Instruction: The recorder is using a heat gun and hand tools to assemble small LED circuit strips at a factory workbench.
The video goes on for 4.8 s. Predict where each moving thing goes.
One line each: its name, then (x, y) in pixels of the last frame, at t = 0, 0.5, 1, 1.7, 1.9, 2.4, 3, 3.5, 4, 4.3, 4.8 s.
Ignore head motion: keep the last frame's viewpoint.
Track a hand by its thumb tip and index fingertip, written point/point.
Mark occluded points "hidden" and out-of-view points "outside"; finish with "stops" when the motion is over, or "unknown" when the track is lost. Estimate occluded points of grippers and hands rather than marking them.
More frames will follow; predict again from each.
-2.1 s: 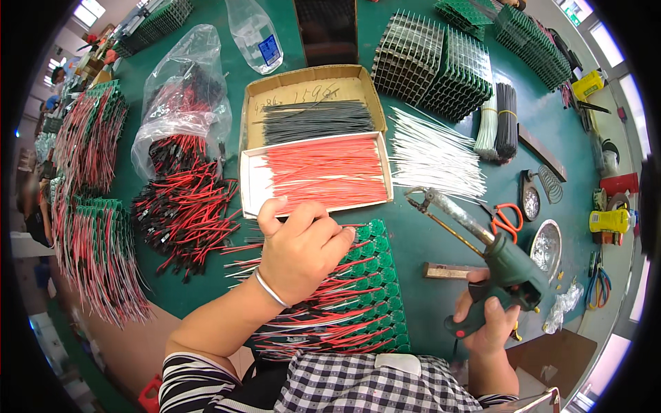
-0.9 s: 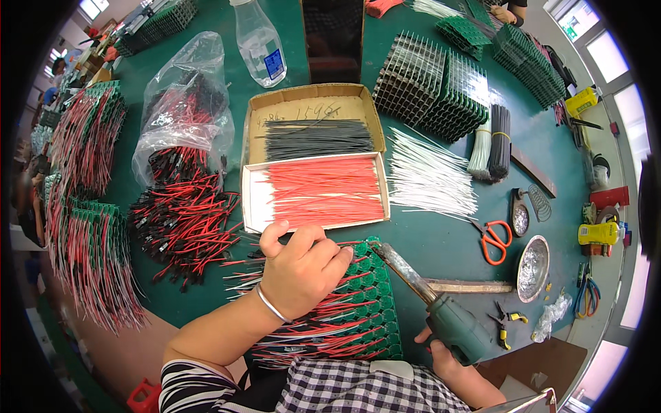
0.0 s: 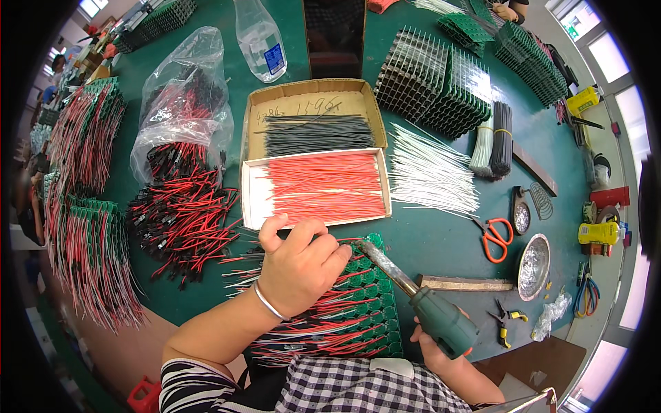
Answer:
green soldering gun: (431, 308) (450, 316) (447, 325) (432, 320) (430, 320) (446, 328) (447, 336) (430, 330) (430, 330) (456, 331) (440, 341)
left hand: (340, 257)/(342, 254) (339, 256)/(343, 251) (340, 267)/(345, 263) (344, 268)/(350, 264) (345, 267)/(351, 264) (345, 267)/(350, 264) (343, 280)/(351, 278) (346, 280)/(353, 277) (345, 281)/(352, 277) (345, 280)/(352, 276) (347, 296)/(355, 292)
right hand: (414, 332)/(418, 313) (423, 336)/(423, 322) (425, 344)/(425, 329) (414, 345)/(414, 333) (411, 343)/(417, 327) (423, 347)/(425, 332) (425, 356)/(426, 343) (412, 353)/(413, 343) (413, 352)/(412, 342) (432, 359)/(433, 336) (427, 367)/(426, 348)

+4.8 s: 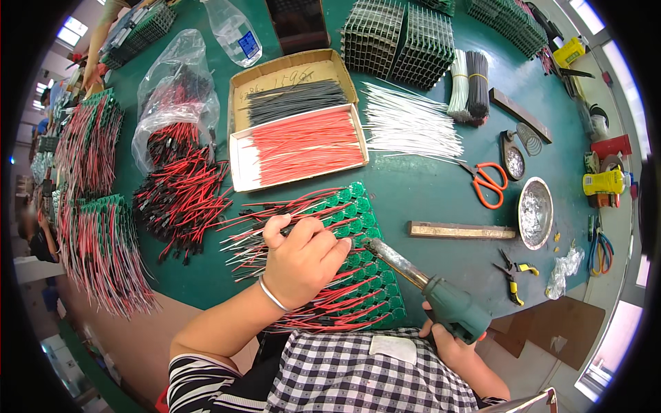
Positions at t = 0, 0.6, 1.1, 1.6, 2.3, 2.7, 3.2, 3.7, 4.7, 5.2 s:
green soldering gun: (444, 295) (434, 292) (462, 297) (441, 304) (460, 305) (442, 317) (434, 317) (457, 321) (438, 330) (449, 334)
left hand: (339, 250)/(346, 245) (340, 250)/(345, 246) (337, 249)/(345, 244) (342, 263)/(350, 258) (341, 261)/(349, 256) (345, 276)/(354, 272) (347, 275)/(355, 271) (347, 275)/(355, 271) (351, 291)/(361, 285) (351, 290)/(360, 286)
right hand: (433, 325)/(430, 304) (424, 321)/(422, 305) (440, 329)/(441, 299) (427, 331)/(425, 318) (438, 331)/(436, 303) (423, 342)/(423, 331) (418, 340)/(417, 329) (435, 344)/(433, 317) (423, 348)/(421, 337) (428, 348)/(426, 339)

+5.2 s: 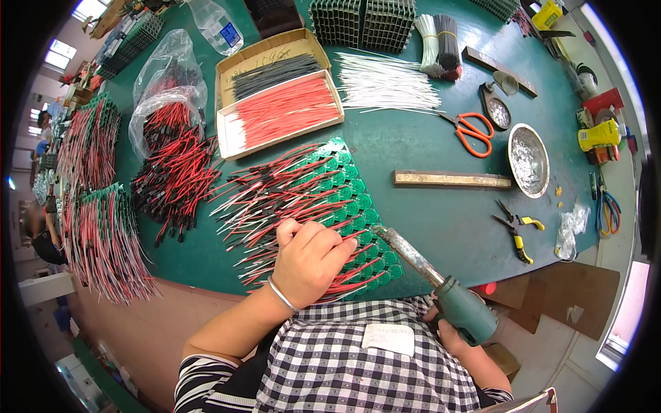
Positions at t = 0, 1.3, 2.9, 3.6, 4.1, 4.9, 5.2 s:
green soldering gun: (454, 297) (457, 311) (461, 329) (447, 327) (444, 325) (442, 234) (435, 232)
left hand: (343, 251)/(351, 245) (349, 267)/(358, 258) (352, 276)/(364, 269) (360, 290)/(367, 284) unknown
right hand: (433, 315)/(430, 305) (435, 325)/(433, 315) (444, 342)/(435, 335) (435, 340)/(433, 335) (434, 340)/(434, 332) (433, 267)/(429, 232) (426, 268)/(420, 233)

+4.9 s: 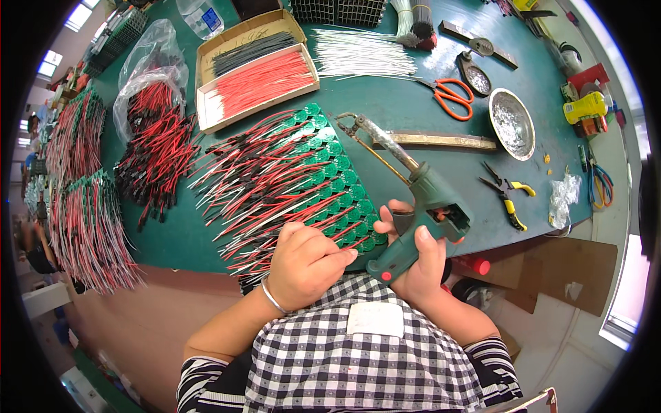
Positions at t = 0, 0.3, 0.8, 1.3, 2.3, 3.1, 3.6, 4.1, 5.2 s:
green soldering gun: (428, 196) (419, 194) (475, 288) (447, 297) (450, 295) (448, 282) (441, 282) (464, 261) (472, 234)
left hand: (342, 260)/(352, 256) (328, 255)/(335, 253) (347, 250)/(355, 242) (344, 255)/(357, 246) (344, 256)/(356, 247) (340, 242)/(348, 232) (341, 241)/(351, 231) (339, 244)/(351, 230) (274, 47)/(274, 44)
right hand: (420, 230)/(414, 196) (413, 231)/(404, 197) (450, 308)/(445, 285) (431, 312)/(436, 297) (432, 311)/(434, 297) (433, 297)/(434, 285) (429, 298)/(431, 285) (449, 284)/(437, 266) (451, 259)/(447, 235)

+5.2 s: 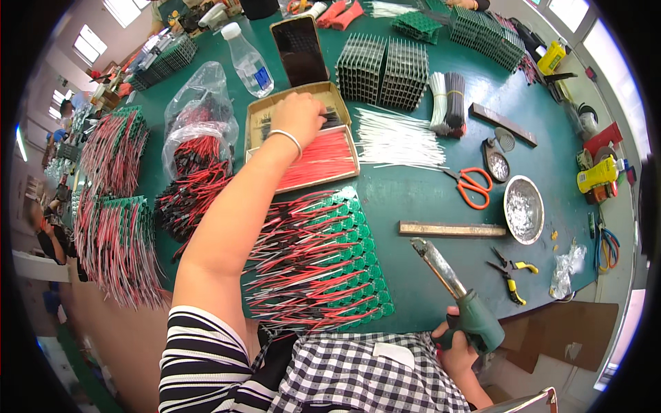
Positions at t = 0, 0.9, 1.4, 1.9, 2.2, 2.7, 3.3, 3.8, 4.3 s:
green soldering gun: (473, 309) (439, 255) (423, 250) (431, 247) (426, 248) (421, 249) (440, 255) (427, 265) (441, 259)
small bunch of black wires: (322, 116) (293, 182) (298, 184) (299, 184) (299, 182) (296, 185) (295, 192) (296, 197) (297, 198)
left hand: (319, 118)/(319, 114) (326, 208)/(333, 200) (329, 206)/(331, 202) (330, 209)/(333, 204) (331, 208)/(333, 204) (329, 206)/(333, 204) (332, 217)/(338, 210) stops
right hand: (452, 329)/(452, 308) (426, 286)/(425, 262) (414, 277)/(419, 254) (419, 276)/(423, 255) (416, 277)/(421, 253) (412, 280)/(409, 262) (430, 283)/(432, 255) (416, 296)/(417, 279) (427, 283)/(425, 269)

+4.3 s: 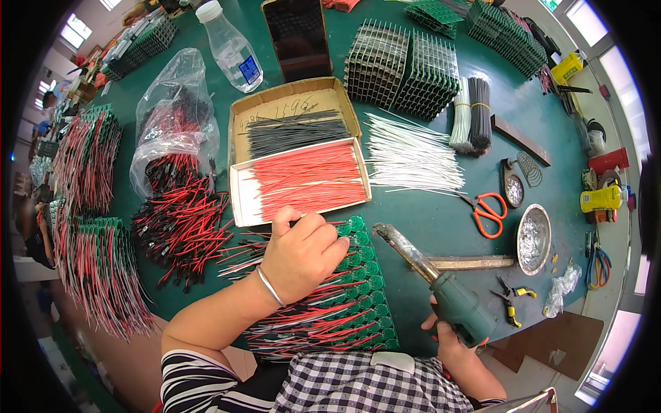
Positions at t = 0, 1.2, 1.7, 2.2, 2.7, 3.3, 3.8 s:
green soldering gun: (451, 294) (435, 310) (447, 310) (433, 308) (541, 316) (462, 326) (440, 323)
small bunch of black wires: (293, 223) (298, 239) (299, 238) (299, 238) (301, 235) (304, 251) (305, 253)
left hand: (336, 250)/(342, 244) (341, 265)/(350, 258) (340, 264)/(348, 255) (340, 263)/(349, 256) (341, 261)/(349, 256) (346, 278)/(356, 270) (346, 279)/(356, 272)
right hand: (435, 318)/(434, 302) (421, 335)/(420, 323) (432, 333)/(436, 313) (419, 334)/(422, 318) (520, 325)/(529, 307) (435, 347)/(438, 330) (426, 345)/(423, 335)

